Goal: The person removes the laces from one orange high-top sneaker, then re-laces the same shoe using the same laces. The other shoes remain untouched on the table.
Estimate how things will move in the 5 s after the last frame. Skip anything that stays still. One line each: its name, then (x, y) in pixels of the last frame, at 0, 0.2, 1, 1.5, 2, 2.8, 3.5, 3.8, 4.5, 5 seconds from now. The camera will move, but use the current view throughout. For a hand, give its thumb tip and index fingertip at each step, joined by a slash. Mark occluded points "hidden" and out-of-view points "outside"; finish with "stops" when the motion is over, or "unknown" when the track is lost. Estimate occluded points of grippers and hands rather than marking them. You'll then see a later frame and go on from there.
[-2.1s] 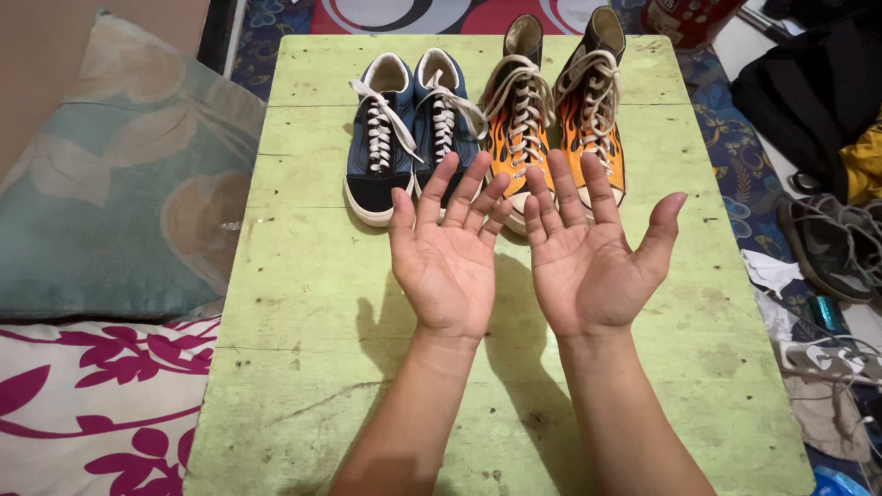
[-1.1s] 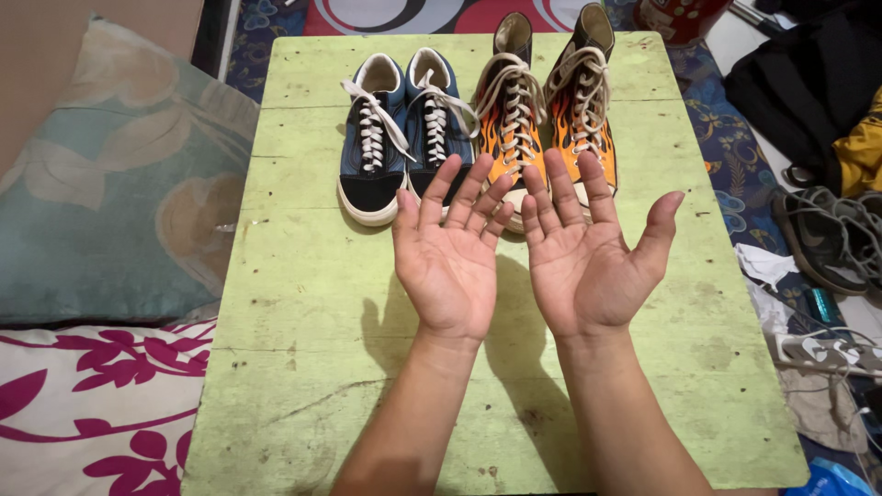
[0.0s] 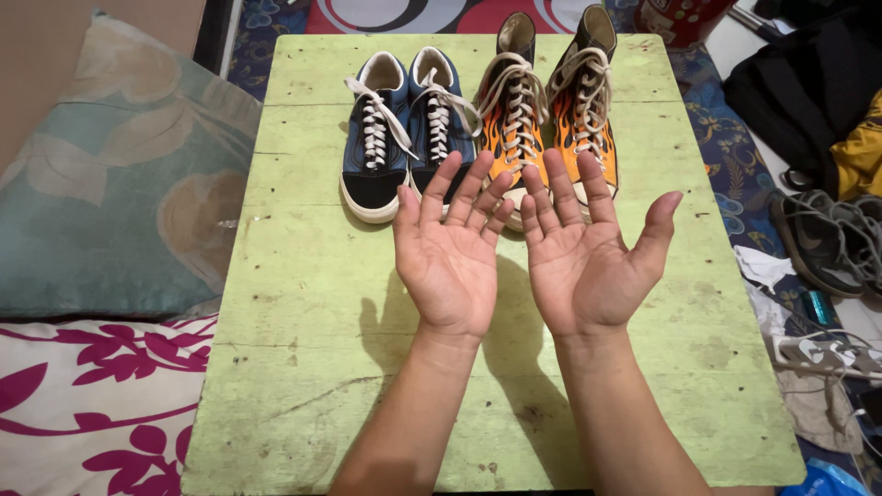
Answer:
orange flame high-top sneaker: (583, 124) (583, 124) (583, 124) (583, 124) (583, 124) (583, 124) (577, 137) (583, 113) (626, 170) (609, 340)
off-white shoelace: (587, 94) (587, 94) (587, 94) (587, 94) (587, 94) (587, 94) (583, 105) (590, 90) (636, 152) (624, 334)
orange flame high-top sneaker: (513, 125) (513, 125) (513, 125) (513, 125) (513, 125) (511, 107) (503, 109) (512, 113) stops
blue and black low-top sneaker: (375, 138) (375, 138) (375, 138) (375, 138) (375, 138) (374, 116) (372, 117) (371, 113) (378, 122) (378, 122)
blue and black low-top sneaker: (440, 131) (440, 131) (440, 131) (440, 131) (440, 131) (440, 112) (436, 114) (435, 111) (441, 118) (441, 118)
left hand: (398, 192)/(457, 158) (400, 193)/(459, 158) (448, 212)/(468, 146) (494, 236)/(468, 163) (463, 213)/(458, 194) (461, 204)/(437, 161) (456, 200)/(433, 160) (452, 204)/(430, 160) (484, 253)/(466, 214) (488, 256)/(498, 231)
right hand: (684, 198)/(581, 155) (684, 198)/(583, 154) (698, 207)/(606, 145) (653, 220)/(619, 158) (582, 207)/(583, 184) (494, 206)/(511, 159) (489, 192)/(505, 145) (540, 174)/(569, 137) (589, 248)/(658, 193) (662, 417)/(655, 319)

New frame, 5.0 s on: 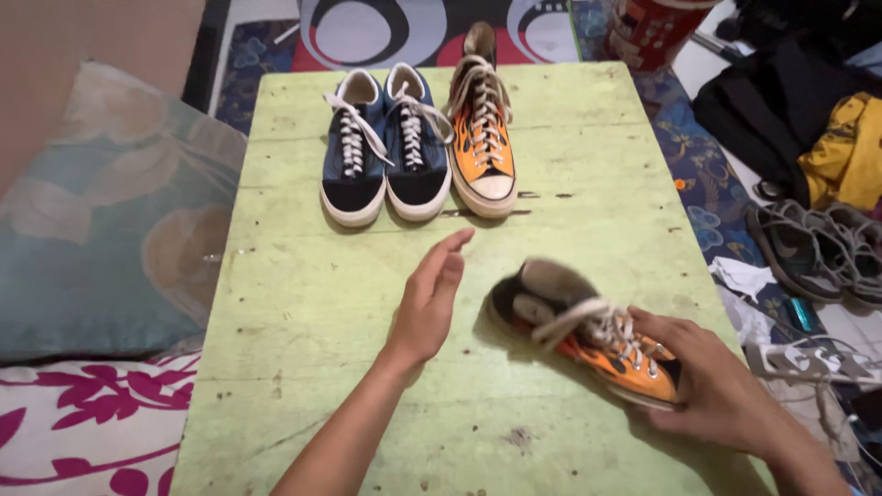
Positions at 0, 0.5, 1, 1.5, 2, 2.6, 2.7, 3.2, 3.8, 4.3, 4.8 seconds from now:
orange flame high-top sneaker: (590, 338) (532, 337) (499, 348) stops
off-white shoelace: (601, 328) (547, 334) (501, 333) (501, 332) (504, 332) (500, 334) (503, 336) (517, 361) (498, 345) stops
left hand: (459, 253)/(471, 231) (463, 312)/(480, 307) (483, 360)/(471, 362) (482, 349)/(476, 332) (482, 346)/(474, 312) (491, 362)/(487, 317) (491, 375)/(488, 340) (463, 370)/(471, 358) (443, 337)/(445, 338) (441, 327)/(445, 335) (352, 296)/(371, 307)
right hand: (644, 410)/(631, 313) (600, 372)/(547, 307) (512, 313)/(494, 277) (680, 286)/(716, 228) (642, 322)/(655, 263) (558, 416)/(526, 357) (554, 405)/(532, 375) (604, 328)/(587, 316) (571, 415)/(573, 383) (581, 380)/(572, 358) (784, 276)/(787, 274)

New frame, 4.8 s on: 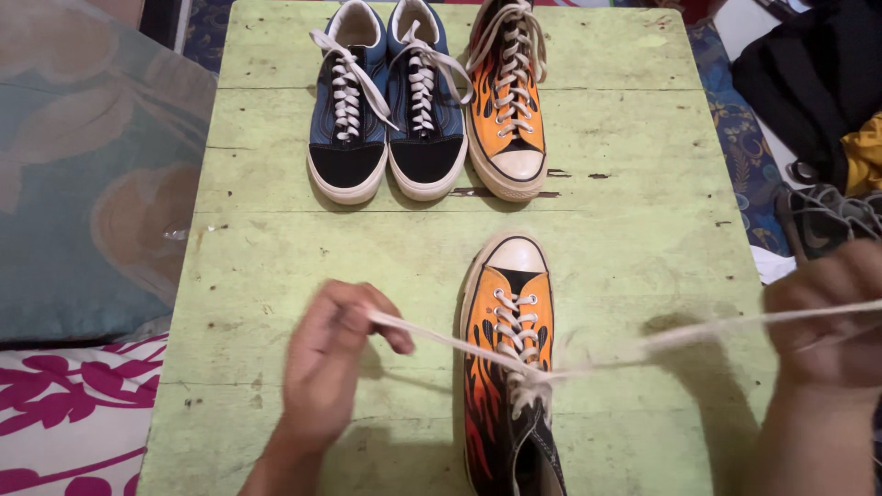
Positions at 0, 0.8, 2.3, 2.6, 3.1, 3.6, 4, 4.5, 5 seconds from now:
orange flame high-top sneaker: (513, 361) (513, 361) (513, 361) (513, 361) (518, 348) (540, 344) (531, 311) (519, 330) (516, 330)
off-white shoelace: (528, 375) (537, 371) (532, 375) (531, 370) (528, 348) (557, 338) (532, 303) (520, 312) (517, 299)
left hand: (360, 310)/(381, 322) (537, 423)/(538, 386) (322, 244)/(317, 234) (386, 271)/(318, 212) (544, 473)/(581, 436) (548, 477)/(568, 431) (455, 306)/(433, 260) (483, 329)/(477, 331) (377, 286)/(338, 248)
right hand: (867, 307)/(870, 305) (561, 420)/(573, 396) (717, 227)/(719, 220) (650, 253)/(673, 233) (547, 311)/(528, 264) (580, 283)/(570, 240) (581, 333)/(591, 320) (544, 328)/(549, 296) (516, 355)/(542, 292)

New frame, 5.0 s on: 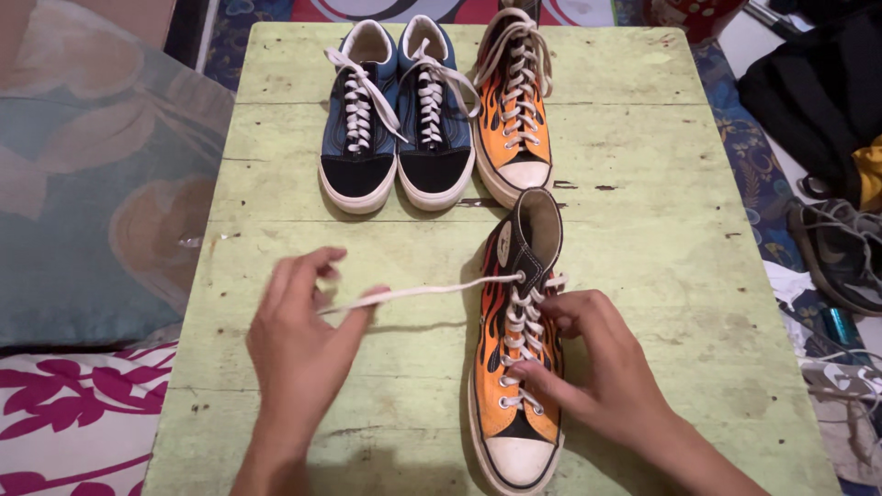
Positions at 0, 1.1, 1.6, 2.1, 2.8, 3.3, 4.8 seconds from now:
orange flame high-top sneaker: (518, 344) (520, 357) (516, 369) stops
off-white shoelace: (520, 314) (521, 340) stops
left hand: (379, 299)/(341, 262) (508, 388)/(502, 341) (501, 369)/(499, 334) (490, 347)/(480, 333) (477, 351)/(472, 340) (489, 353)/(483, 346) (494, 351)/(483, 343)
right hand: (519, 370)/(544, 306) (522, 410)/(527, 366) (540, 360)/(544, 333) (554, 350)/(562, 347) (582, 349)/(594, 355) (583, 343)/(585, 340) (560, 352)/(559, 340)

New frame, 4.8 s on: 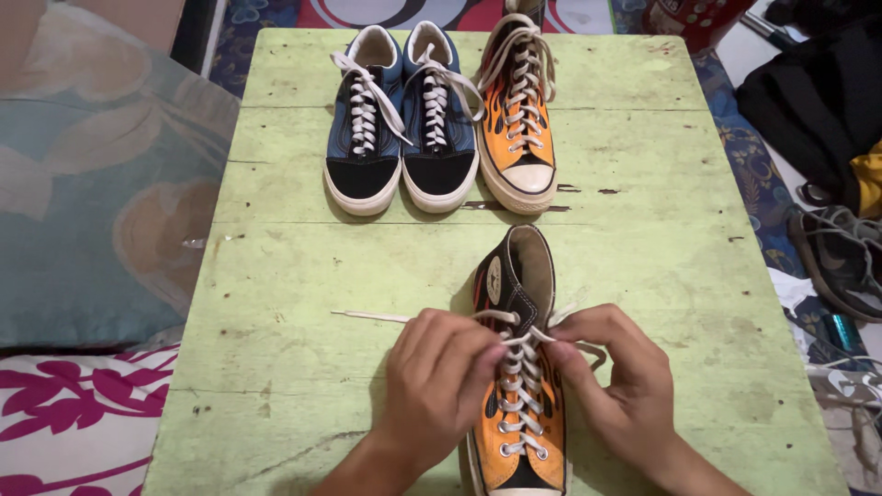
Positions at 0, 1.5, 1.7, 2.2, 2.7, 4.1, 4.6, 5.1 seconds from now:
left hand: (496, 352)/(485, 344) (469, 351)/(506, 270) (470, 357)/(512, 284) (486, 345)/(501, 290) (508, 360)/(496, 342) (507, 358)/(493, 328) (434, 323)/(436, 320) (510, 365)/(504, 339)
right hand: (562, 352)/(562, 340) (564, 328)/(568, 306) (592, 315)/(595, 312) (755, 246)/(775, 228) (533, 358)/(544, 342) (574, 364)/(580, 328) (600, 334)/(607, 333) (545, 347)/(556, 334)

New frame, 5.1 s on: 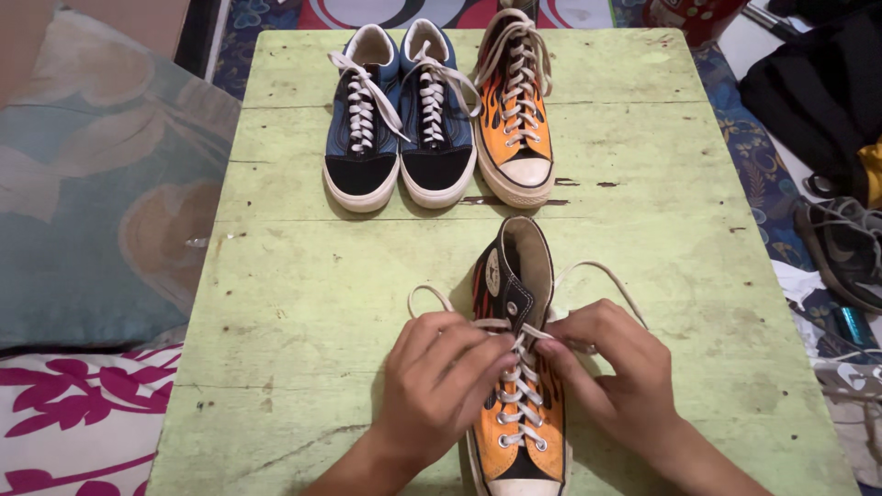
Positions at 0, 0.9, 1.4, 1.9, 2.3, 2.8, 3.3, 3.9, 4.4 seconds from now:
left hand: (509, 360)/(502, 335) (485, 344)/(469, 305) (372, 300)/(378, 296) (429, 304)/(408, 293) (512, 370)/(499, 352) (499, 366)/(486, 342) (490, 363)/(481, 350) (482, 352)/(472, 340) (494, 356)/(487, 346)
right hand: (545, 343)/(555, 330) (572, 330)/(578, 307) (652, 292)/(657, 298) (655, 268)/(668, 249) (536, 367)/(544, 351) (550, 369)/(556, 349) (564, 359)/(573, 347) (570, 344)/(578, 339) (559, 351)/(566, 343)

